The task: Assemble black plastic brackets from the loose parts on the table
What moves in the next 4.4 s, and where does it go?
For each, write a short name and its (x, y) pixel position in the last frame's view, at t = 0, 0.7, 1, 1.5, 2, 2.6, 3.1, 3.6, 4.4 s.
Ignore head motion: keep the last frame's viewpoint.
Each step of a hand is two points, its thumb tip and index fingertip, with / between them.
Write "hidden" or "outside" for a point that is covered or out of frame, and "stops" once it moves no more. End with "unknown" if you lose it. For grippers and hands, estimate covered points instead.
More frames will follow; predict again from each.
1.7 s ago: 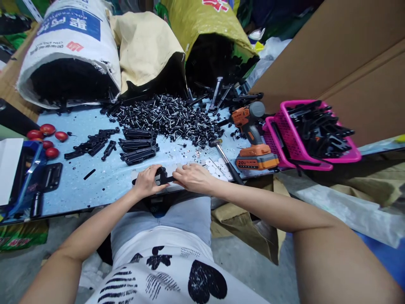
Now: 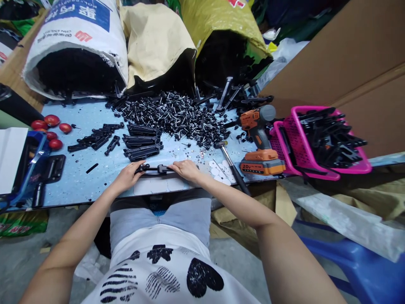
black plastic bracket assembly: (158, 171) (165, 171) (165, 171) (162, 173) (165, 180) (164, 177) (169, 178) (180, 179) (174, 179)
small hammer with black grip: (232, 165) (231, 162) (233, 161) (186, 179) (238, 168) stops
left hand: (143, 171)/(146, 161) (193, 195)/(191, 174) (200, 197)/(192, 169) (198, 197)/(192, 171) (154, 180)/(150, 174) (166, 181)/(163, 169) (170, 184)/(168, 169) (191, 144)/(193, 146) (153, 175)/(154, 171)
right hand: (169, 166)/(175, 169) (227, 157)/(231, 157) (230, 162)/(231, 163) (188, 180)/(190, 181) (184, 178)/(185, 164) (173, 178)/(177, 172) (177, 181)/(182, 176) (193, 181)/(195, 175) (206, 152)/(207, 150)

